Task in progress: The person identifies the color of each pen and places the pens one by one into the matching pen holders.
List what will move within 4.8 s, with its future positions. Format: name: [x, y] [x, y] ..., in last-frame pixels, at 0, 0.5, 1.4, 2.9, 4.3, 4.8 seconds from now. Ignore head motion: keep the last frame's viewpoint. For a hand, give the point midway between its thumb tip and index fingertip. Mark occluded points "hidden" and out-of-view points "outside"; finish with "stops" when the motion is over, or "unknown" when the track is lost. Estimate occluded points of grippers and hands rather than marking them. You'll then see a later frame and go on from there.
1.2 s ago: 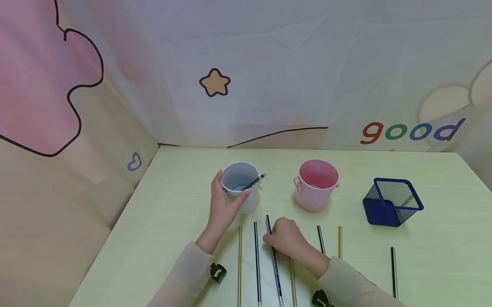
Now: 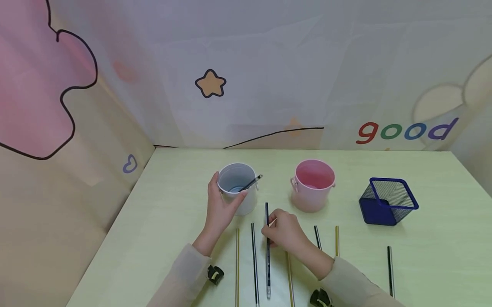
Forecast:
dark blue pencil: [268, 251] [269, 248] [272, 229] [271, 188] [259, 181] [257, 185]
right hand: [268, 222] [268, 218] [273, 206] [275, 179] [265, 179] [262, 182]

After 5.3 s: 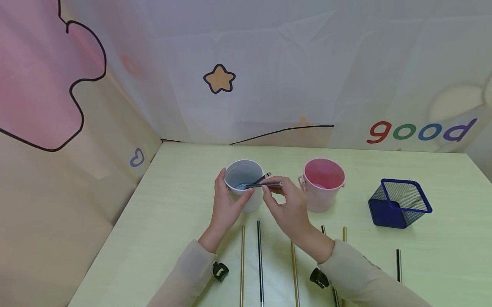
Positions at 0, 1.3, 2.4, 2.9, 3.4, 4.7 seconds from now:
left hand: [242, 178] [242, 177] [242, 177] [242, 178] [238, 178] [247, 200]
right hand: [266, 183] [261, 183] [261, 184] [264, 184] [272, 183] [314, 177]

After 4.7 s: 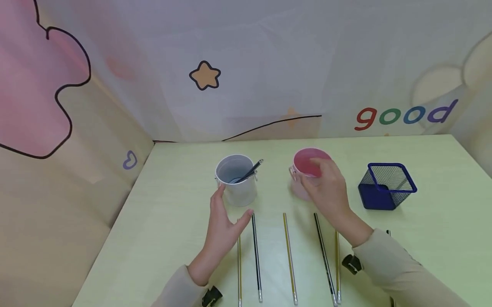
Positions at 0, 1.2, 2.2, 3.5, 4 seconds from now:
left hand: [241, 194] [252, 218] [246, 227] [246, 233] [246, 235]
right hand: [304, 167] [351, 165] [382, 172] [388, 175] [387, 176]

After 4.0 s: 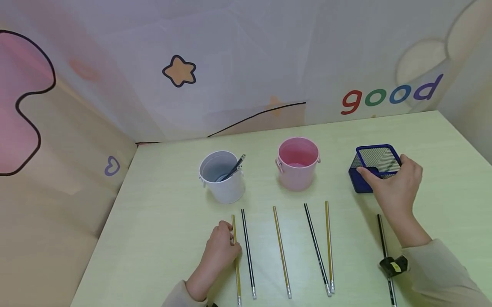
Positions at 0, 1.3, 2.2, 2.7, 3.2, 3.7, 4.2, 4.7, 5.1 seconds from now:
yellow pencil: [236, 259] [230, 260] [227, 251] [227, 240] [230, 231] [233, 221] [240, 213] [248, 205] [260, 200]
left hand: [237, 232] [236, 235] [235, 230] [234, 222] [236, 216] [237, 210] [242, 203] [249, 200] [259, 195]

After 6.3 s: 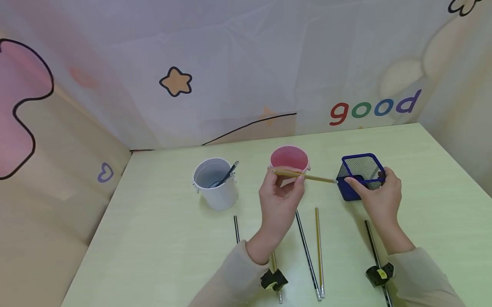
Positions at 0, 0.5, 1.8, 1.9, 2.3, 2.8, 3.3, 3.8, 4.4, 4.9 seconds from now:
yellow pencil: [304, 176] [328, 169] [352, 172] [354, 173] [357, 174] stops
left hand: [299, 173] [320, 166] [345, 169] [347, 171] [350, 174] [352, 176] [344, 175] [332, 176] [324, 198] [318, 209]

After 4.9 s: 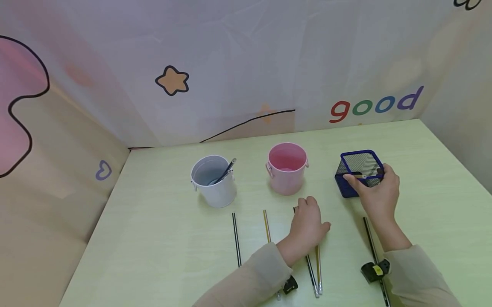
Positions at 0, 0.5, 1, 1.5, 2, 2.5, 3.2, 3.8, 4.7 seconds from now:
yellow pencil: [318, 253] [318, 253] [319, 253] [319, 252] [318, 249] [316, 248] [316, 246] [317, 242] [320, 243]
left hand: [319, 210] [317, 217] [313, 219] [315, 221] [316, 221] [315, 221] [315, 220] [317, 216] [320, 216]

